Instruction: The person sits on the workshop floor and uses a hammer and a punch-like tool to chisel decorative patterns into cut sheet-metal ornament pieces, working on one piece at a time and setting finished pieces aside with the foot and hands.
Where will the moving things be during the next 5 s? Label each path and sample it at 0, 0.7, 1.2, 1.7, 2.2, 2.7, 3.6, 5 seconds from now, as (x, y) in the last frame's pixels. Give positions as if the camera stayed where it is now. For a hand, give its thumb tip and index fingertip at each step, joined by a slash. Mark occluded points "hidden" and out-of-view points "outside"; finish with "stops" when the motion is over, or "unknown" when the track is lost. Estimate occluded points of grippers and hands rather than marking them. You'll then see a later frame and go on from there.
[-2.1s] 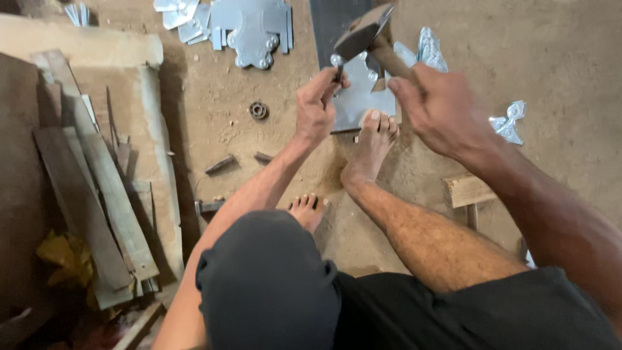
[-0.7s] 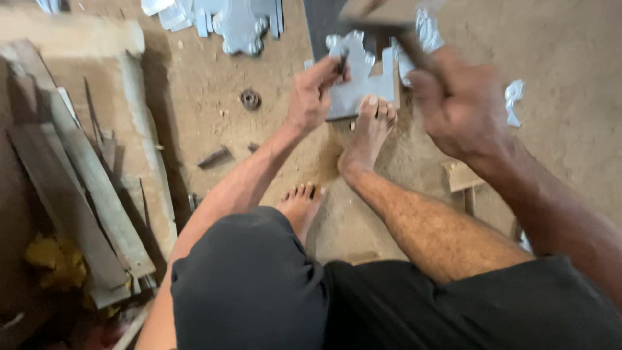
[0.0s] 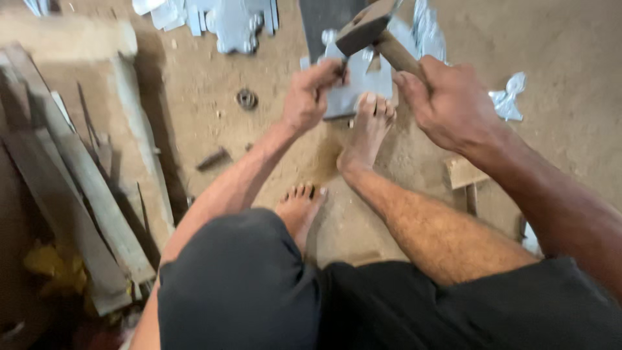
large steel hammer with wooden handle: (385, 43) (464, 61) (455, 64) (424, 61) (407, 83) (395, 163) (395, 163) (469, 20)
slim steel punch: (343, 68) (347, 74) (348, 78) (350, 84) (347, 85) (321, 98) (297, 36) (337, 45)
lobed sheet-metal ornament with two side arms: (356, 80) (356, 80) (356, 80) (356, 80) (356, 80) (348, 73) stops
left hand: (328, 81)/(344, 68) (325, 89)/(346, 73) (329, 91)/(348, 79) (330, 94)/(348, 82) (330, 86)/(343, 75) (322, 126)/(314, 81) (307, 44)/(301, 21) (320, 62)/(337, 40)
right hand: (416, 74)/(430, 86) (431, 87)/(438, 98) (426, 94)/(434, 106) (425, 105)/(443, 110) (421, 124)/(430, 127) (410, 113)/(419, 94) (410, 113)/(418, 105) (474, 106)/(484, 129)

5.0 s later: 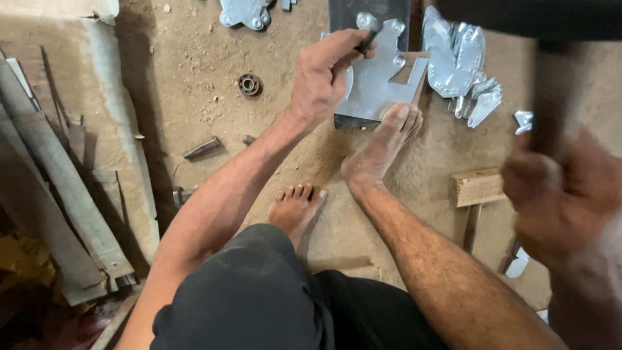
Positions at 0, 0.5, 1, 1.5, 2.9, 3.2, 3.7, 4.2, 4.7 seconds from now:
large steel hammer with wooden handle: (556, 63) (535, 59) (517, 63) (513, 66) (461, 92) (441, 122) (412, 165) (412, 165) (402, 164)
slim steel punch: (366, 41) (371, 46) (374, 50) (376, 60) (373, 85) (291, 16) (319, 88) (313, 99) (378, 32)
lobed sheet-metal ornament with two side arms: (374, 74) (374, 74) (374, 74) (374, 74) (374, 74) (374, 74) (367, 72) (361, 81) (363, 86)
left hand: (343, 57)/(368, 35) (349, 60)/(373, 42) (354, 63)/(376, 50) (353, 72)/(376, 60) (351, 84)/(373, 78) (318, 27)/(318, 10) (325, 118)/(323, 65) (332, 130)/(312, 84) (376, 39)/(397, 35)
right hand: (523, 158)/(524, 180) (527, 151)/(520, 166) (502, 160)/(512, 173) (512, 153)/(507, 159) (477, 171)/(477, 186) (430, 186)/(439, 188) (395, 52)/(405, 36) (408, 54)/(410, 55) (397, 173)/(409, 165)

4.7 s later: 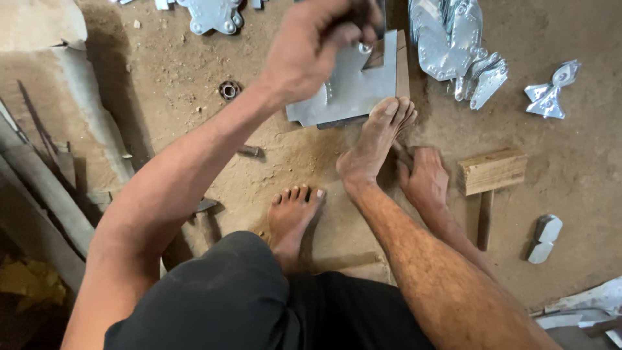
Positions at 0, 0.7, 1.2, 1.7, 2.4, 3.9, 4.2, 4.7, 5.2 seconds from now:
large steel hammer with wooden handle: (402, 154) (422, 141) (408, 154) (408, 154) (457, 152) (545, 125) (518, 116) (564, 139) (572, 138)
slim steel punch: (350, 17) (330, 16) hidden hidden (373, 44) (381, 63) (381, 69) (383, 75) (383, 82)
thin brown backing board: (375, 60) (375, 60) (374, 54) (396, 79) stops
left hand: (350, 25)/(371, 18) (346, 28)/(347, 8) (342, 48)/(319, 9) unknown
right hand: (401, 162)/(414, 152) (416, 159)/(428, 156) (383, 65)/(393, 36) (421, 107)/(428, 99) (447, 171)/(448, 175) (498, 148)/(477, 165) (467, 150)/(460, 158) (493, 171)/(478, 168) (483, 172)/(468, 175)

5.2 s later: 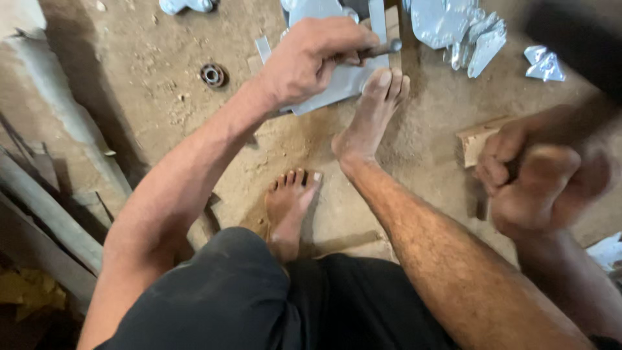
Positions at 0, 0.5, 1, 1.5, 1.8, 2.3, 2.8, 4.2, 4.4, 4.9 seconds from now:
large steel hammer with wooden handle: (583, 97) (509, 91) (468, 84) (529, 122) (488, 109) (432, 99) (495, 44) (571, 133) (451, 75) (575, 134)
slim steel punch: (376, 51) (377, 59) (374, 62) (378, 68) outside (354, 15) (361, 15) (368, 50) (365, 53) (367, 57)
left hand: (333, 59)/(371, 42) (331, 63)/(373, 46) (338, 68)/(373, 54) (341, 70)/(371, 57) outside (330, 31)/(356, 15) (324, 34)/(360, 14) (325, 57)/(364, 42) (330, 62)/(364, 47) (325, 64)/(360, 53)
right hand: (487, 141)/(471, 146) (483, 147)/(472, 151) (466, 148)/(464, 157) (483, 154)/(471, 174) (473, 146)/(450, 167) (437, 146)/(431, 168) (485, 124)/(469, 132) (542, 148)/(485, 169) (477, 139)/(446, 165) (489, 132)/(466, 164)

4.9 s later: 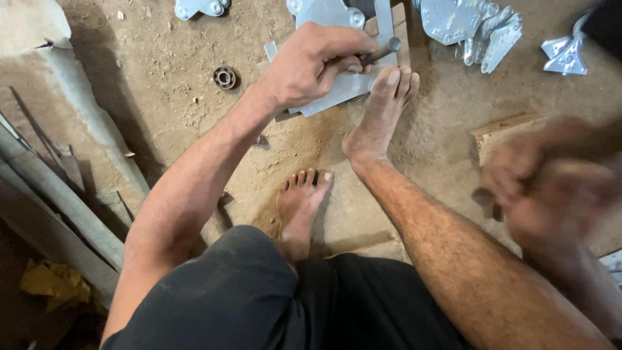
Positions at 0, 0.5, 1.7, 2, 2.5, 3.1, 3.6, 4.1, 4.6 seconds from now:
large steel hammer with wooden handle: (598, 126) (431, 121) (417, 134) (417, 134) (417, 134) (411, 129) (464, 124) (599, 85) outside
slim steel punch: (377, 53) hidden (222, 32) (242, 42) (244, 16) outside (395, 17) (399, 22) (405, 25)
lobed sheet-metal ornament with two side arms: (335, 58) (335, 58) (328, 22) (335, 35) (343, 16) stops
thin brown backing board: (371, 29) (371, 29) (371, 29) (340, 66) (352, 41) (391, 40) stops
right hand: (504, 126)/(481, 160) (429, 147)/(439, 152) (383, 11)/(390, 2) (392, 34)/(399, 19) (397, 17)/outside (406, 135)/(423, 122) (460, 145)/(460, 149) (549, 126)/(525, 141) (583, 140)/(559, 148)

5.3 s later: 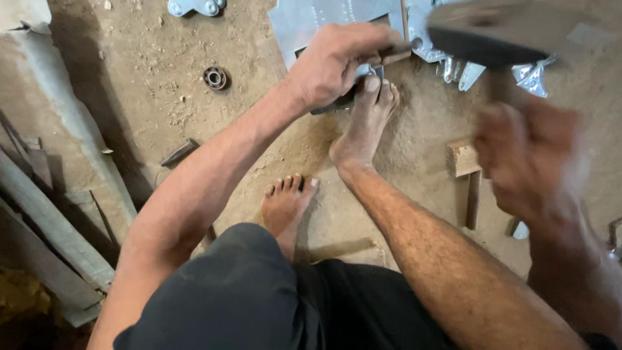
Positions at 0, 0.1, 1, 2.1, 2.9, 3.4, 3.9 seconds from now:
large steel hammer with wooden handle: (501, 70) (588, 104) (468, 90) (586, 139) (528, 114) (436, 110) (555, 87)
slim steel punch: (397, 50) (397, 49) (388, 60) (392, 42) (394, 30) (340, 26) (350, 36)
lobed sheet-metal ornament with two side arms: (334, 21) (334, 21) (334, 21) (334, 21) (354, 33) (359, 21) (359, 21)
left hand: (359, 60)/(398, 38) (357, 62)/(399, 38) (358, 66)/(397, 46) (360, 51)/(388, 45) (381, 26)/(397, 29) (326, 42)/(340, 29) (334, 49)/(351, 30)
right hand: (490, 125)/(484, 135) (509, 128)/(496, 137) (477, 136)/(475, 152) (580, 160)/(542, 176) (505, 142)/(475, 161) (436, 144)/(428, 157) (507, 103)/(500, 135)

